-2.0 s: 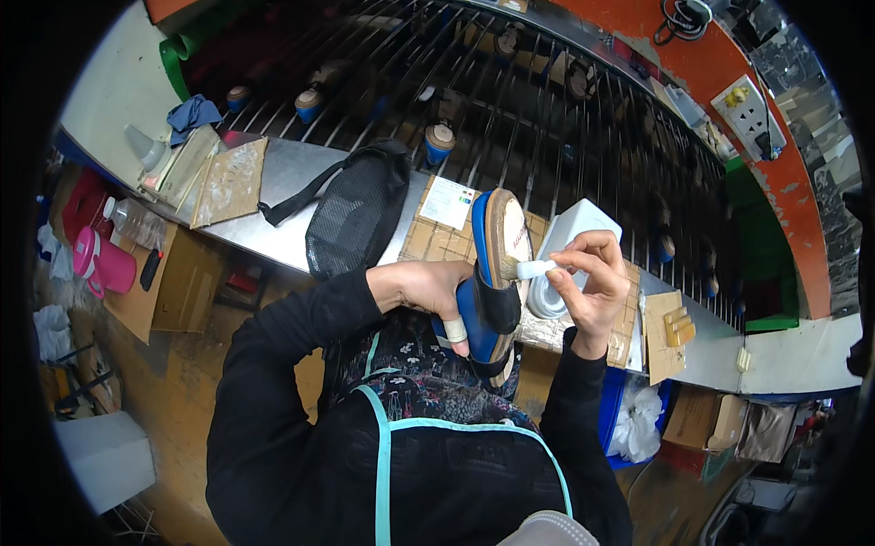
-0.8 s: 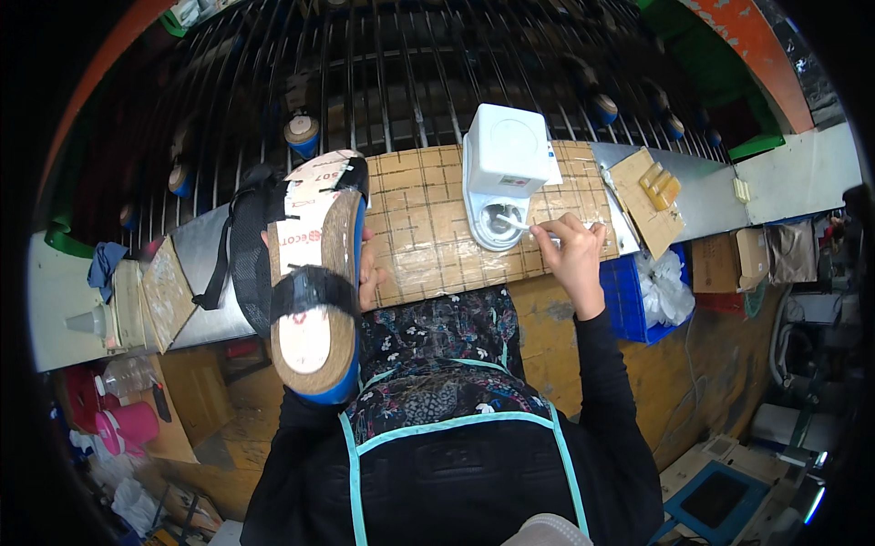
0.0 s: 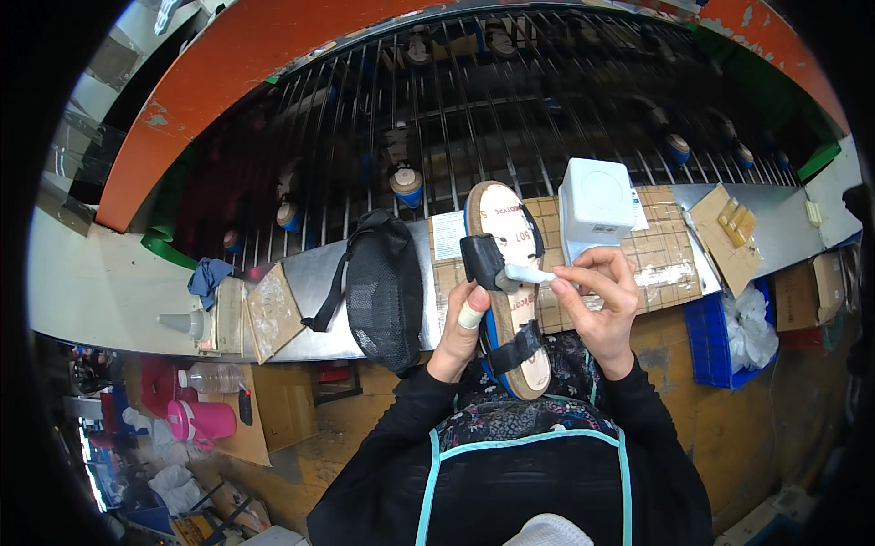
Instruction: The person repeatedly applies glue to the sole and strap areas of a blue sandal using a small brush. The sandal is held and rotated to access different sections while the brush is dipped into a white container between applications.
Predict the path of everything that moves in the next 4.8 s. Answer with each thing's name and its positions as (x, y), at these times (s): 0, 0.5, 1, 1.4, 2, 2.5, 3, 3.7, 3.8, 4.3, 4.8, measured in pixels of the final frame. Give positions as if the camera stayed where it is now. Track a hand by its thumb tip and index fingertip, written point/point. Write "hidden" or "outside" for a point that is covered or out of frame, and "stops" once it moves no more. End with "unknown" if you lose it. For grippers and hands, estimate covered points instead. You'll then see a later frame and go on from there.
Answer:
small white glue brush: (533, 276) (514, 244) (527, 273) (528, 288) (519, 271) (529, 299) (541, 326) (525, 319) (524, 317) (532, 326) (503, 340)
black-strap sandal on blue last: (506, 289) (496, 296) (497, 296) (494, 297) (490, 296) (483, 283) (488, 281) (466, 294) (465, 295) (482, 297) (479, 342)
left hand: (474, 294)/(510, 270) (473, 303)/(502, 280) (462, 274)/(507, 261) (451, 268)/(492, 254) (462, 281)/(488, 271) (458, 264)/(484, 256) (457, 254)/(491, 244) (446, 273)/(461, 261) (446, 272)/(461, 262) (451, 249)/(481, 244) (472, 304)/(518, 300)
right hand: (553, 284)/(558, 267) (539, 254)/(544, 237) (550, 272)/(552, 255) (544, 293)/(548, 280) (538, 281)/(543, 265) (542, 307)/(547, 291) (559, 314)/(561, 299) (544, 327)/(548, 313) (544, 322)/(547, 309) (544, 328)/(544, 311) (517, 333)/(507, 313)

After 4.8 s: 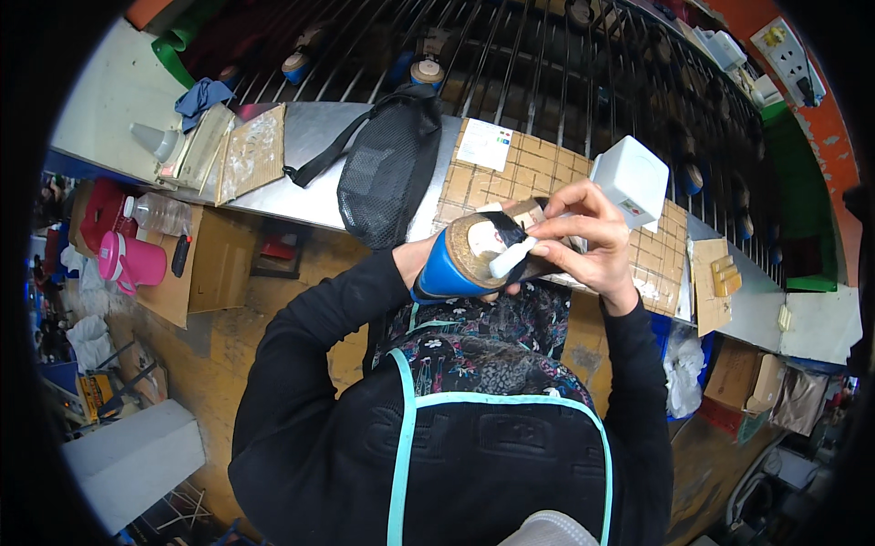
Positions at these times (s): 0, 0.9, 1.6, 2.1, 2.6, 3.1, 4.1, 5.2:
small white glue brush: (515, 255) (523, 278) (581, 181) (580, 213) (599, 171) (718, 246) hidden hidden
black-strap sandal on blue last: (481, 250) (507, 300) (527, 212) (506, 195) (516, 201) (527, 122) (553, 98) (546, 95)
left hand: (494, 208)/(537, 226) (503, 259)/(538, 311) (488, 171)/(527, 194) (496, 177)/(492, 168) (515, 184)/(498, 170) (502, 110)/(541, 132) (533, 100)/(554, 109) (533, 138)/(559, 138)
right hand: (532, 254)/(532, 230) (544, 265)/(542, 245) (592, 203)/(602, 193) (562, 230)/(560, 224) (529, 192)/(582, 162) (698, 233)/(704, 234) (688, 171)/(680, 174) (688, 146)/(735, 165)

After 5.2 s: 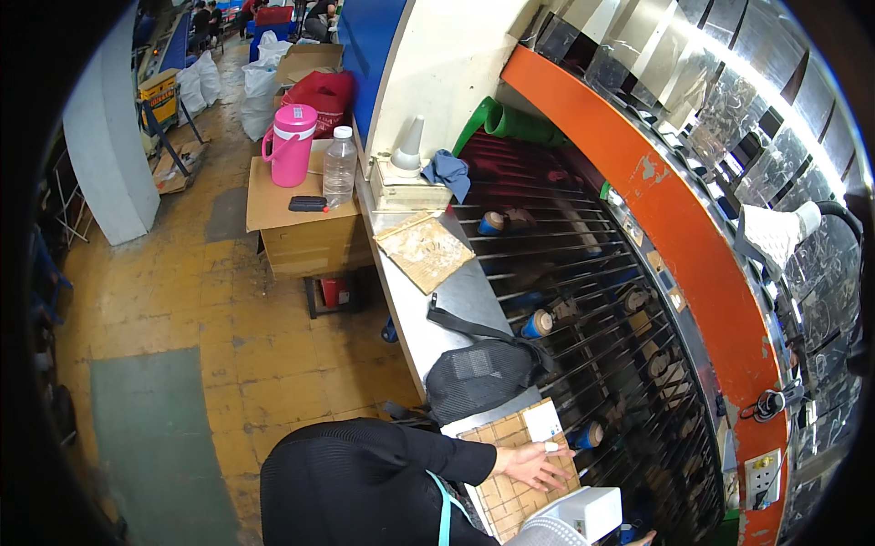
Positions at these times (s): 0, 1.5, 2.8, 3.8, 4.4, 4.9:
small white glue brush: hidden (545, 538) (549, 515) (575, 504) (584, 502) (559, 513)
black-strap sandal on blue last: hidden (523, 450) (507, 487) stops
left hand: (563, 444)/(574, 457) (517, 451)/(525, 381) (533, 488)/(554, 480) (532, 487)/(554, 486) (538, 485)/(560, 480) (540, 485)/(564, 477)
right hand: (646, 515)/(669, 542) outside (541, 527)/(558, 524) (570, 520)/(583, 515) (576, 518)/(589, 513) (571, 523)/(582, 516)

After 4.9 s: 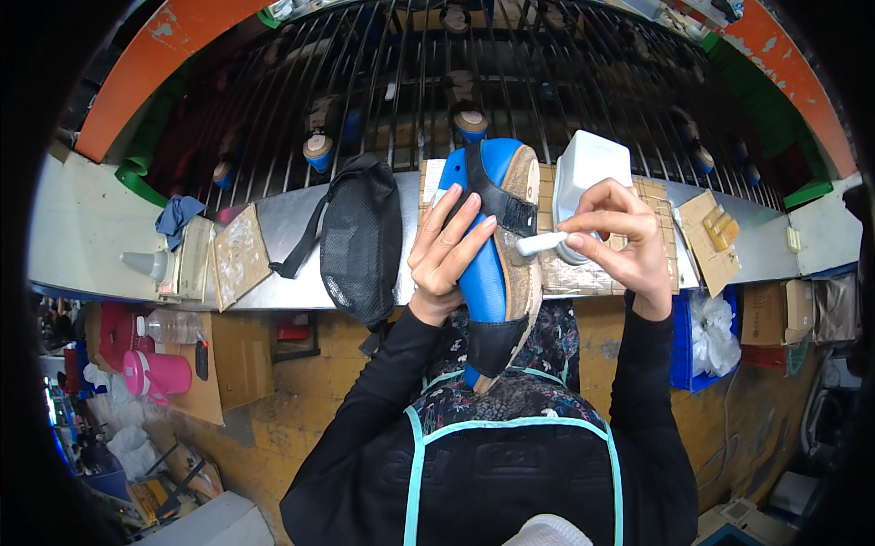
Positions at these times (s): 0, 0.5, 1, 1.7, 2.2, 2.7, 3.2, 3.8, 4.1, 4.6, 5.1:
small white glue brush: (544, 242) (538, 245) (528, 229) (535, 253) (536, 281) (543, 255) (537, 253) (540, 288) (546, 269) (548, 262) (554, 226)
black-strap sandal on blue last: (498, 259) (486, 250) (481, 250) (480, 246) (479, 243) (478, 238) (474, 235) (474, 216) (480, 215) (489, 212) (503, 212)
left hand: (494, 245)/(492, 216) (483, 238)/(481, 213) (476, 241)/(484, 223) (473, 228)/(475, 205) (473, 219)/(467, 196) (474, 214)/(457, 183) (470, 213)/(456, 182) (463, 199)/(456, 159) (470, 200)/(460, 159) (471, 203)/(464, 159) (490, 229)/(482, 185)
right hand: (569, 234)/(567, 216) (555, 260)/(558, 242) (555, 249)/(559, 231) (555, 262)/(554, 247) (551, 293)/(554, 274) (557, 272)/(559, 258) (551, 271)/(554, 255) (551, 294)/(554, 278) (558, 283)/(561, 266) (557, 271)/(563, 253) (562, 237)/(565, 218)

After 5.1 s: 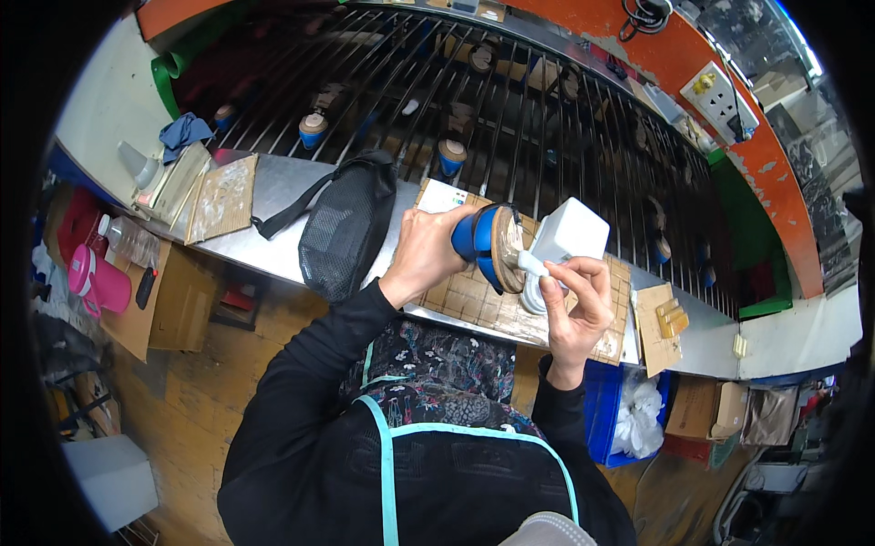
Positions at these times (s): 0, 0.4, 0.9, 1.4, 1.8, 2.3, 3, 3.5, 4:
small white glue brush: (536, 266) (535, 252) (532, 263) (529, 258) (561, 304) (558, 309) (523, 278) (518, 264) (534, 265)
black-strap sandal on blue last: (488, 246) (492, 254) (491, 291) (490, 304) (462, 286) (431, 274) (484, 291) stops
left hand: (471, 257)/(479, 216) (469, 311)/(478, 264) (470, 351)/(492, 319) (463, 362)/(497, 338) (422, 267)/(476, 244) (384, 215)/(467, 246) (483, 281)/(488, 274) (477, 284)/(479, 276) (472, 254)/(488, 267)
right hand: (539, 278)/(547, 261) (538, 263)/(546, 246) (537, 275)/(542, 260) (537, 269)/(541, 258) (567, 314)/(570, 311) (567, 311)/(566, 316) (531, 293)/(541, 279) (529, 278)/(539, 264) (537, 284)/(544, 273)

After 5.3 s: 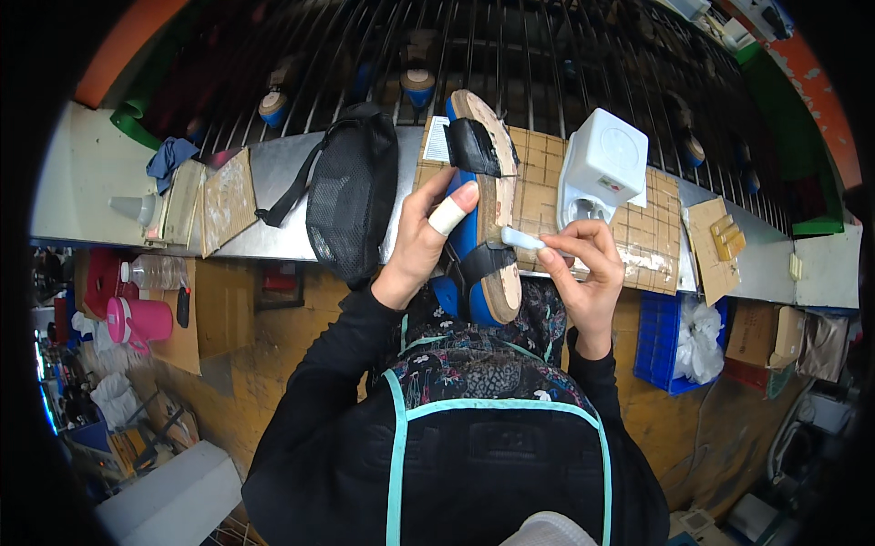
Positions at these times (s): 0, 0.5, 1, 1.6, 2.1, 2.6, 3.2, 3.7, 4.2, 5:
small white glue brush: (526, 242) (535, 263) (529, 267) (523, 260) (528, 261) (493, 274) (526, 218) (526, 212) (553, 173) (676, 259)
black-strap sandal on blue last: (481, 209) (481, 208) (462, 210) (459, 210) (476, 227) (475, 286) (481, 253) (482, 214) (497, 219) (522, 97)
left hand: (468, 188)/(475, 174) (470, 175)/(487, 164) (448, 183)/(453, 164) (451, 180)/(459, 166) (461, 167)/(487, 172) (482, 255)/(523, 267) (460, 196)/(512, 212) (463, 196)/(478, 182) (468, 203)/(493, 194) (492, 88)/(539, 106)
right hand: (539, 253)/(545, 236) (549, 259)/(553, 242) (543, 274)/(546, 261) (536, 268)/(541, 251) (537, 264)/(540, 244) (510, 266)/(503, 245) (547, 237)/(551, 218) (538, 232)/(546, 217) (569, 197)/(575, 184) (667, 267)/(668, 261)

